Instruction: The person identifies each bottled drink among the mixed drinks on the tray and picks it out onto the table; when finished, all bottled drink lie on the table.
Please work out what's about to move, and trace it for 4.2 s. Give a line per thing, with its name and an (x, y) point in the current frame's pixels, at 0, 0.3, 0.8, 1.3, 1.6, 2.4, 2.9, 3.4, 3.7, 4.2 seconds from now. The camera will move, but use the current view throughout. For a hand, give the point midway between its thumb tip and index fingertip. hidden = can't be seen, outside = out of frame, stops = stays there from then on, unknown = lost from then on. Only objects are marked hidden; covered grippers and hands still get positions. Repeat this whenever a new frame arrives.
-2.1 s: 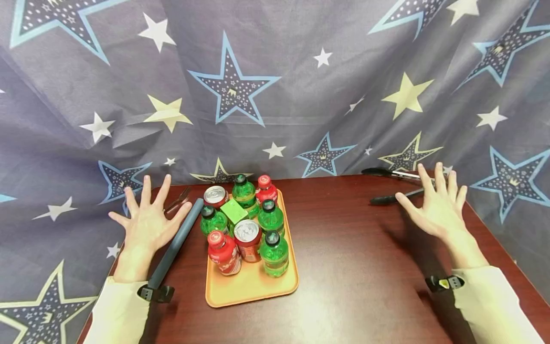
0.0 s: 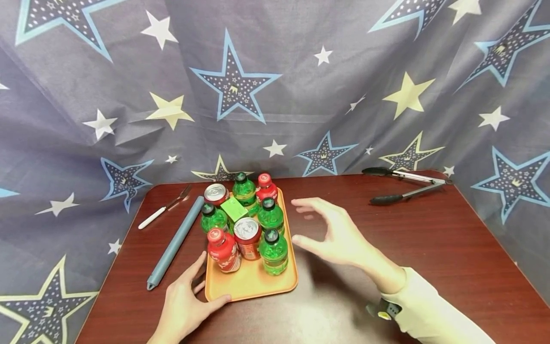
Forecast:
green soda bottle with black cap: (273, 252) (273, 252) (273, 252) (273, 252) (274, 253) (306, 222) (351, 207) (393, 200) (418, 197) (456, 196)
right hand: (287, 219) (272, 233) (263, 245) (261, 249) (262, 251) (295, 217) (343, 201) (387, 195) (414, 191) (448, 188)

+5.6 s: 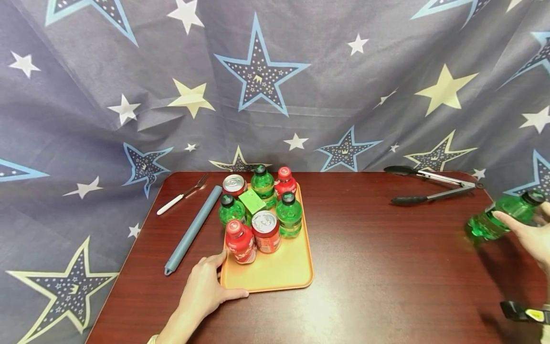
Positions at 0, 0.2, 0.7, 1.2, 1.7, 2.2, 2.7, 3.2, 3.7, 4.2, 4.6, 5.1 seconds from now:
green soda bottle with black cap: (504, 216) (504, 217) (499, 218) (499, 216) (518, 221) stops
right hand: (501, 207) (501, 207) (496, 207) (501, 203) (516, 165) (468, 145) (415, 142) (374, 146) (326, 156) (293, 169) (280, 178) (275, 182)

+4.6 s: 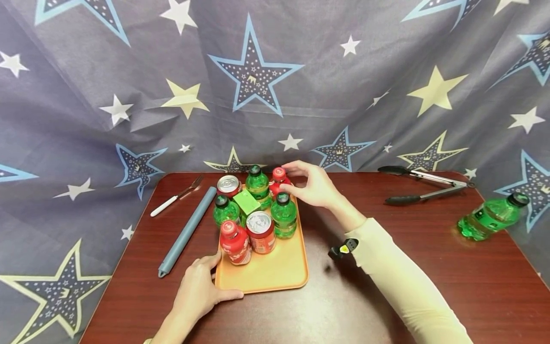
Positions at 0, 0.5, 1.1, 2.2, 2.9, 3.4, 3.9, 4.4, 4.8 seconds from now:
red cola bottle with red cap: (279, 182) (280, 181) (281, 182) (327, 160) (368, 157) (394, 163) (422, 177) (433, 186) (441, 191)
right hand: (275, 178) (270, 183) (270, 181) (316, 152) (358, 144) (385, 151) (413, 165) (425, 175) (435, 181)

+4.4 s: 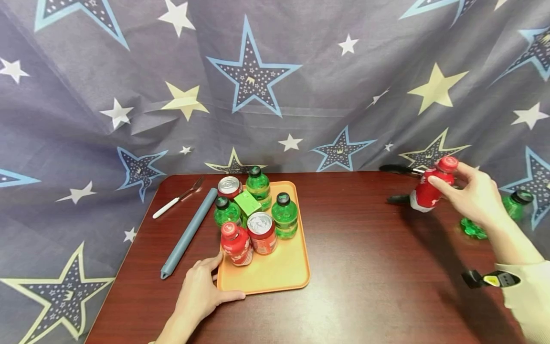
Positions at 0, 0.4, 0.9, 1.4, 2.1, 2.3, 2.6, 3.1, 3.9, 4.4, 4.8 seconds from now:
red cola bottle with red cap: (434, 184) (443, 190) (452, 197) (457, 206) (457, 213) stops
right hand: (426, 174) (437, 180) (446, 188) (453, 196) (455, 204) (456, 202) (464, 181) (428, 149) (343, 162) (304, 182) (285, 197)

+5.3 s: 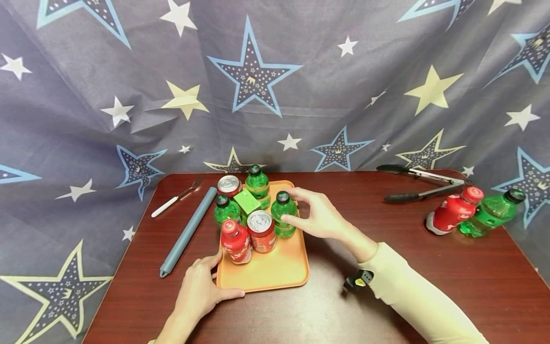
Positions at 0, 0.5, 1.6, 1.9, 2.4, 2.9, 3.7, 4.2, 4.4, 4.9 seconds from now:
green soda bottle with black cap: (284, 215) (284, 214) (292, 207) (304, 200) (331, 201) (357, 206) (392, 221) (424, 230) (441, 234) (481, 247)
right hand: (276, 206) (273, 209) (280, 204) (292, 198) (319, 197) (343, 200) (379, 210) (410, 219) (427, 222) (467, 235)

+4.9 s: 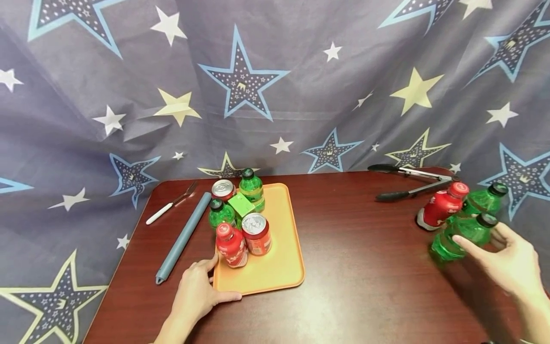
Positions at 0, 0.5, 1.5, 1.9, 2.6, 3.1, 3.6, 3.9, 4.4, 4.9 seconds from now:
green soda bottle with black cap: (462, 237) (491, 238) (491, 234) (497, 234) stops
right hand: (455, 229) (486, 232) (492, 222) (502, 211) (472, 147) (385, 146) (326, 154) (305, 160) (280, 167) (257, 180)

